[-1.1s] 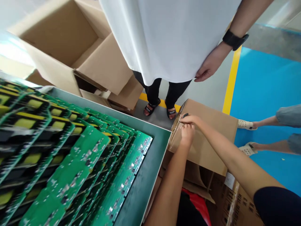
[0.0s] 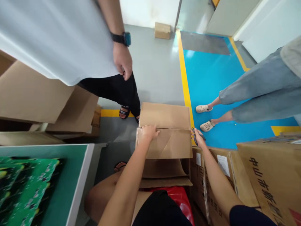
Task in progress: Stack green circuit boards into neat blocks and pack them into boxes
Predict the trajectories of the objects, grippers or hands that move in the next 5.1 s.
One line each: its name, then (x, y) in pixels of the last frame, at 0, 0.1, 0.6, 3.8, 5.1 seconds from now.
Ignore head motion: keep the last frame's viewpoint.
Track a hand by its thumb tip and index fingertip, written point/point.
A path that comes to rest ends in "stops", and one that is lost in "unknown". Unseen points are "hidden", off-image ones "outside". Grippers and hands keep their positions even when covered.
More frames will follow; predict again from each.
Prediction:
dark-handled scissors: (195, 135) (197, 135) (197, 136) (135, 120) (134, 123)
left hand: (158, 132)/(154, 128) (159, 133)/(155, 129) (159, 136)/(155, 132) (142, 122)/(144, 121) unknown
right hand: (193, 127)/(192, 131) (193, 129)/(193, 132) (192, 130)/(191, 131) (136, 123)/(136, 121) (137, 123)/(136, 122)

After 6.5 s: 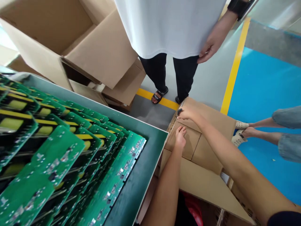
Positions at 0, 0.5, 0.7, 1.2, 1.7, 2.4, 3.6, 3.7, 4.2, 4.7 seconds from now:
brown cardboard box: (202, 139) (204, 144) (201, 146) (200, 147) (201, 147) (202, 148) (204, 149) stops
dark-handled scissors: (180, 113) (234, 152) (229, 165) (230, 160) (229, 160) (233, 156) (236, 157) (236, 157) (237, 152) (232, 153)
left hand: (181, 126)/(182, 126) (187, 124)/(187, 124) (193, 126)/(192, 126) (195, 127)/(195, 127) (195, 127)/(195, 127) (198, 128)/(197, 127) (204, 131)/(203, 130) stops
right hand: (178, 118)/(179, 119) (231, 142)/(223, 143) (231, 153)/(227, 158) (232, 151)/(228, 154) (233, 152)/(227, 155) (231, 149)/(229, 153) unknown

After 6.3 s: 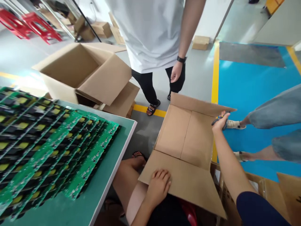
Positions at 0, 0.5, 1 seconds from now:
brown cardboard box: (186, 138) (186, 137) (184, 147)
dark-handled scissors: (219, 120) (224, 119) (186, 179)
left hand: (169, 181)/(171, 175) (169, 182)/(171, 176) (165, 196)/(168, 179)
right hand: (227, 115)/(220, 111) (221, 109)/(217, 110) (175, 178)/(178, 159)

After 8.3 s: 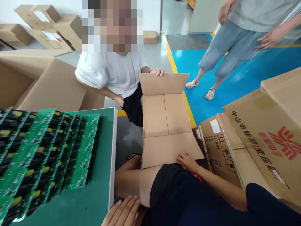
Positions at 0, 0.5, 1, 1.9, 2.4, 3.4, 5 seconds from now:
brown cardboard box: (167, 116) (165, 115) (164, 110) (159, 107) (159, 107) (159, 107) (162, 110)
torn cardboard sheet: hidden (166, 152) (166, 152) (163, 148) (161, 145) (175, 168) (163, 189)
right hand: (179, 162)/(176, 159) (181, 143)/(172, 139) (175, 125)/(171, 121) (168, 158)/(166, 154) (161, 150)/(159, 149) (172, 128)/(168, 123) (164, 114)/(167, 109)

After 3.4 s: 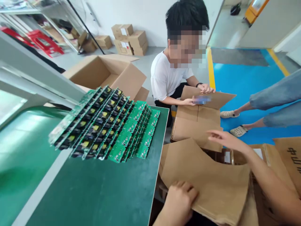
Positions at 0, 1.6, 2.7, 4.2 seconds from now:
torn cardboard sheet: (207, 179) (187, 193) (185, 191) (185, 198)
left hand: (189, 200)/(195, 190) (183, 218)/(187, 213) (175, 217)/(183, 211) (180, 220)/(182, 214)
right hand: (210, 142)/(204, 136) (195, 125)/(199, 121) (185, 152)/(185, 151) unknown

